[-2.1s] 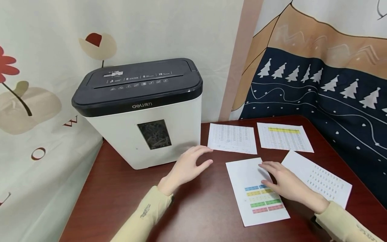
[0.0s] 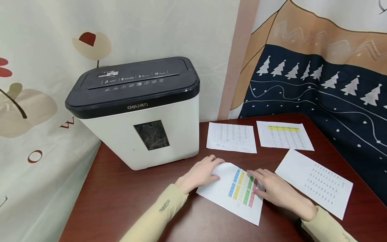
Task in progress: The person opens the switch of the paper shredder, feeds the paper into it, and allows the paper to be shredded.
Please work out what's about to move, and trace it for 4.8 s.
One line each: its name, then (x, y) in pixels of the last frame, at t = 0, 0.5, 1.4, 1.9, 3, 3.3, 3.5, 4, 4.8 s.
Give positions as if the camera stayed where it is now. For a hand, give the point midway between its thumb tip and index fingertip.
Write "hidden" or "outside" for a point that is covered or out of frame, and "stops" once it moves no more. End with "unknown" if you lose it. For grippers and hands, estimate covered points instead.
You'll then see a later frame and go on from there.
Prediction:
sheet with multicolored table: (231, 190) (222, 188) (205, 169) (204, 161) (187, 120) (182, 112) (180, 105) (158, 82) (128, 67)
left hand: (217, 170) (207, 169) (179, 169) (171, 160) (141, 127) (134, 118) (129, 110) (101, 86) (68, 68)
right hand: (246, 182) (242, 180) (231, 165) (235, 159) (229, 107) (228, 98) (229, 90) (218, 63) (182, 48)

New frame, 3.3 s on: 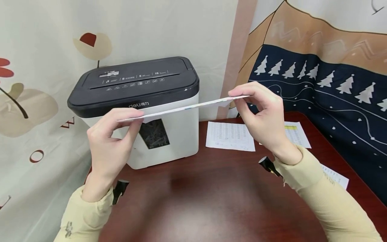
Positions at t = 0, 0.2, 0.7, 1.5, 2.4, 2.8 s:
sheet with multicolored table: (184, 108) (183, 101) (162, 80) (133, 66) (122, 62) (119, 58)
left hand: (136, 116) (131, 109) (104, 85) (71, 68) (68, 64) (67, 60)
right hand: (227, 96) (228, 89) (217, 63) (183, 48) (166, 44) (165, 40)

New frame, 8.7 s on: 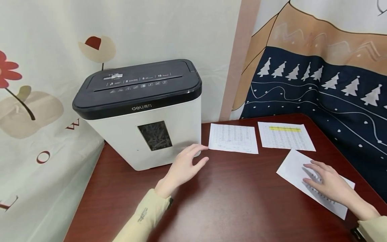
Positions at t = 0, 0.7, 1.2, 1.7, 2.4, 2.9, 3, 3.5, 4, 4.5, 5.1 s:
white sheet with rows of characters: (313, 182) (284, 185) (272, 185) (266, 188) (248, 193) (240, 185) (238, 183) (227, 167) (218, 160) (210, 159) (203, 138)
left hand: (202, 154) (211, 162) (217, 168) (227, 171) (220, 173) (212, 170) (210, 169) (197, 164) (187, 161) (180, 159) (164, 143)
right hand: (299, 175) (268, 185) (278, 177) (275, 179) (254, 177) (249, 170) (248, 167) (245, 166) (238, 159) (237, 161) (232, 132)

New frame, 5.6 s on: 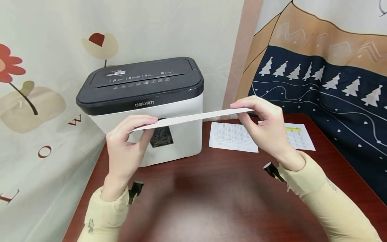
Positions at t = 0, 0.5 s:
white sheet with rows of characters: (193, 118) (175, 97)
left hand: (150, 122) (124, 99)
right hand: (230, 108) (220, 83)

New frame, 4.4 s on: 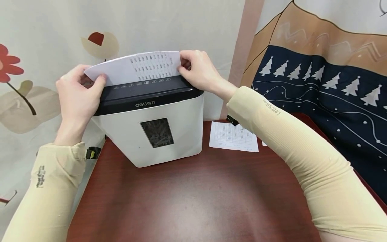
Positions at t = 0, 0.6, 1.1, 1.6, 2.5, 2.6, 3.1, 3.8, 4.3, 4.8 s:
white sheet with rows of characters: (138, 69) (144, 76) hidden hidden hidden hidden hidden hidden hidden hidden
left hand: (97, 74) (99, 72) (98, 70) (109, 75) (171, 111) (179, 116) (201, 129) (218, 138) (217, 142) (213, 145)
right hand: (173, 68) (172, 66) (178, 69) (193, 76) (229, 97) (233, 101) (246, 116) (249, 133) (246, 144) (247, 152)

